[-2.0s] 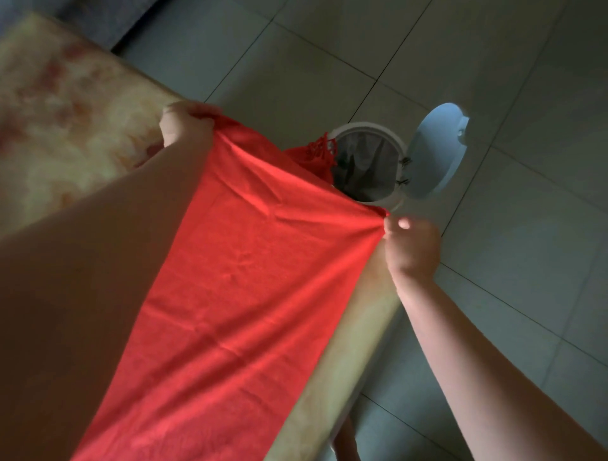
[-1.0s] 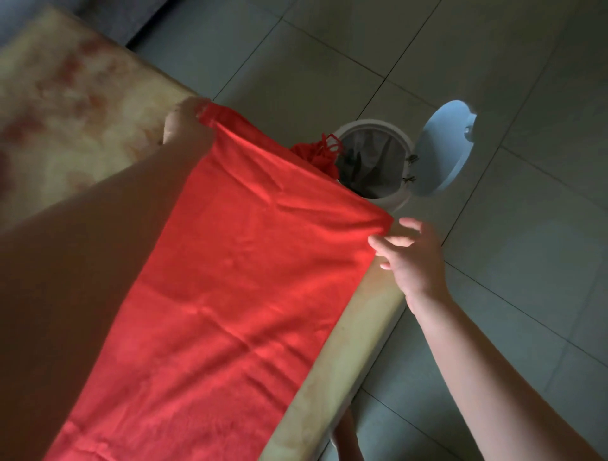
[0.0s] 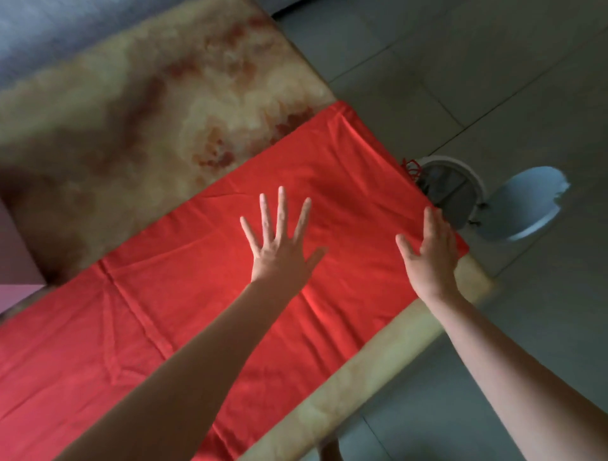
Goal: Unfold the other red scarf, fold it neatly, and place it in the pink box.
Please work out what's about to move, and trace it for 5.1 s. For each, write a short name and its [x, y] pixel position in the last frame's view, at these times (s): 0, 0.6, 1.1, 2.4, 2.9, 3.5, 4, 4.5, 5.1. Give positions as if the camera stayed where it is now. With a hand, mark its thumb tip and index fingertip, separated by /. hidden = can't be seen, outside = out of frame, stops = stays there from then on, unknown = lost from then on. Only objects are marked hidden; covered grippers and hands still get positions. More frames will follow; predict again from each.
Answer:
red fringed scarf: [204, 299] [206, 314] [200, 323] [142, 373] [129, 386] [106, 408] [91, 420] [75, 432] [70, 433]
left hand: [325, 246]/[304, 198] [313, 252]/[296, 215] [324, 296]/[306, 240] [224, 300]/[239, 293] [206, 356]/[203, 346] [165, 385]/[179, 397] [125, 428]/[135, 430] [110, 457]/outside outside
right hand: [395, 233]/[425, 207] [426, 204]/[425, 199] [423, 197]/[424, 199] [236, 342]/[226, 337] [282, 288]/[278, 257] [154, 450]/[151, 439] [196, 342]/[165, 318] [160, 311]/[140, 313] [156, 297]/[142, 285]

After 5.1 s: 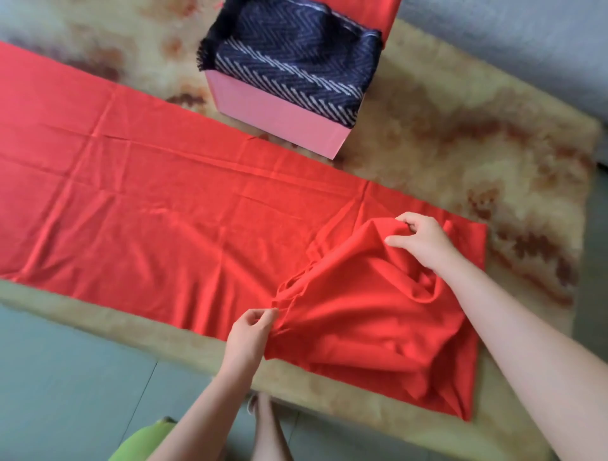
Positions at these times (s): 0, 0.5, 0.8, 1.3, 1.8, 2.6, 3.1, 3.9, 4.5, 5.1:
red fringed scarf: [237, 238] [239, 238] [234, 239] [207, 228] [148, 205] [45, 174] outside outside outside outside
left hand: [276, 310]/[277, 317] [248, 307]/[265, 316] [281, 326]/[266, 324] [236, 323]/[243, 321] [166, 288]/[164, 298] outside outside outside outside outside
right hand: [385, 243]/[388, 228] [376, 195]/[374, 181] [349, 215]/[358, 203] [346, 211]/[331, 188] [238, 147]/[227, 122] [69, 96]/[101, 82] outside outside outside outside

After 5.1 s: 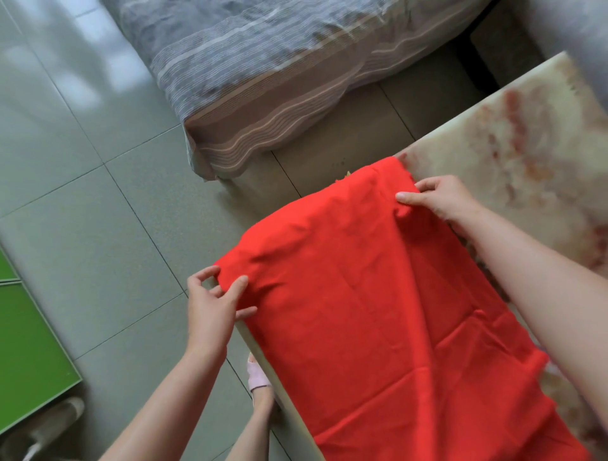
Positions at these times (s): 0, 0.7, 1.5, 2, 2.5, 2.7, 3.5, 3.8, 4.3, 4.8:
red fringed scarf: [380, 323] [383, 328] [406, 363] [411, 377] [410, 383] [412, 389] [412, 400] [429, 414] [442, 435] outside
left hand: [243, 274]/[219, 266] [281, 322]/[258, 316] [314, 385]/[291, 379] [355, 431]/[325, 421] outside outside outside outside outside outside
right hand: [393, 195]/[404, 195] [419, 203]/[425, 209] [468, 244]/[482, 264] [496, 295]/[506, 306] [526, 331]/[532, 334] [520, 350]/[536, 372] [545, 402]/[543, 393] [565, 441]/[565, 436] outside/[578, 448] outside

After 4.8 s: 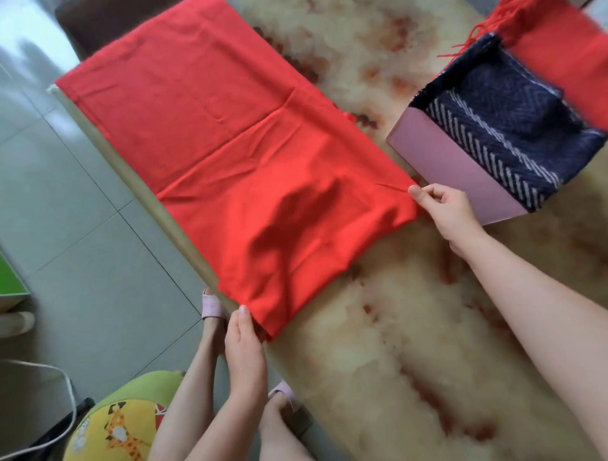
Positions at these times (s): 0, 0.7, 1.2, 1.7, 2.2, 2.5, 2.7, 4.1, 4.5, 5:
red fringed scarf: [237, 157] [244, 162] [243, 165] [244, 161] [255, 171] [254, 175] [259, 174] [274, 186] [285, 190] [275, 184]
left hand: [245, 304]/[263, 313] [283, 337]/[269, 333] [283, 336]/[258, 330] [271, 336]/[270, 334] [296, 336]/[291, 341] [320, 361]/[310, 371] [306, 357]/[299, 358] [378, 421]/[355, 418] [369, 392]/[356, 380] [355, 426]/[356, 426]
right hand: [407, 184]/[409, 201] [426, 199]/[432, 210] [412, 244]/[416, 230] [442, 209]/[447, 203] [444, 209]/[443, 215] [432, 249]/[434, 238] [446, 230]/[444, 225] [458, 277]/[468, 272] [495, 244]/[504, 246] [491, 254]/[500, 243]

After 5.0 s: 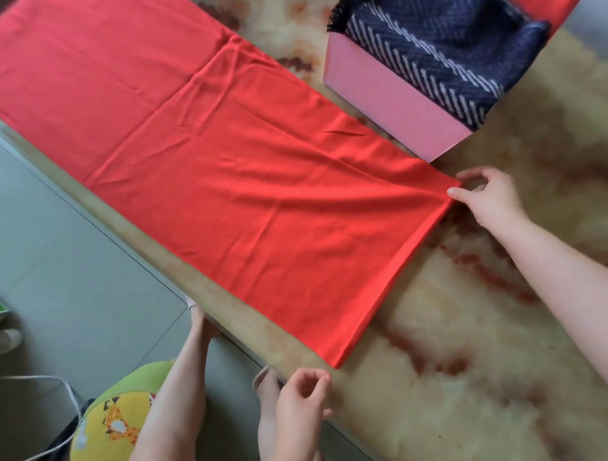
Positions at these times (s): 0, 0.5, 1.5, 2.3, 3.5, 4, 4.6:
red fringed scarf: [214, 152] [216, 155] [216, 157] [244, 173] [257, 175] [232, 172] [203, 142]
left hand: [327, 381]/[327, 381] [334, 357]/[314, 356] [332, 377]/[316, 386] [381, 424]/[386, 432] [350, 402]/[347, 390] [257, 336]/[259, 332] [136, 228]/[140, 224]
right hand: [449, 188]/[459, 176] [437, 190]/[453, 193] [453, 202]/[462, 196] [494, 225]/[502, 222] [529, 253]/[515, 241] [435, 178]/[424, 169] [308, 66]/[301, 57]

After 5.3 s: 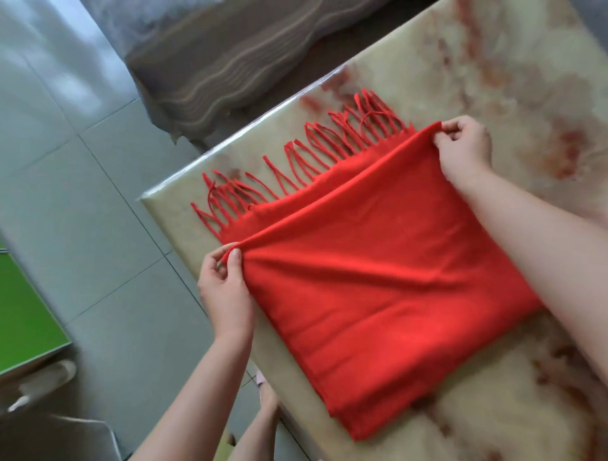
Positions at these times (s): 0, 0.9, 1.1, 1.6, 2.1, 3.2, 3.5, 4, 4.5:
red fringed scarf: [380, 266] [364, 263] [360, 265] [365, 266] [369, 265] [378, 276] [394, 301] [386, 303] [403, 314]
left hand: [234, 248]/[239, 244] [242, 240]/[219, 238] [253, 260]/[221, 257] [340, 381]/[314, 372] [379, 414]/[354, 401] [362, 430]/[364, 431] [363, 452]/[355, 450] outside outside/[382, 457]
right hand: [434, 131]/[435, 128] [415, 133]/[434, 117] [438, 178]/[456, 158] [501, 284]/[519, 258] [500, 290]/[506, 275] [504, 286]/[508, 280] [540, 293]/[529, 280] [516, 341]/[511, 326] [550, 343]/[548, 342]

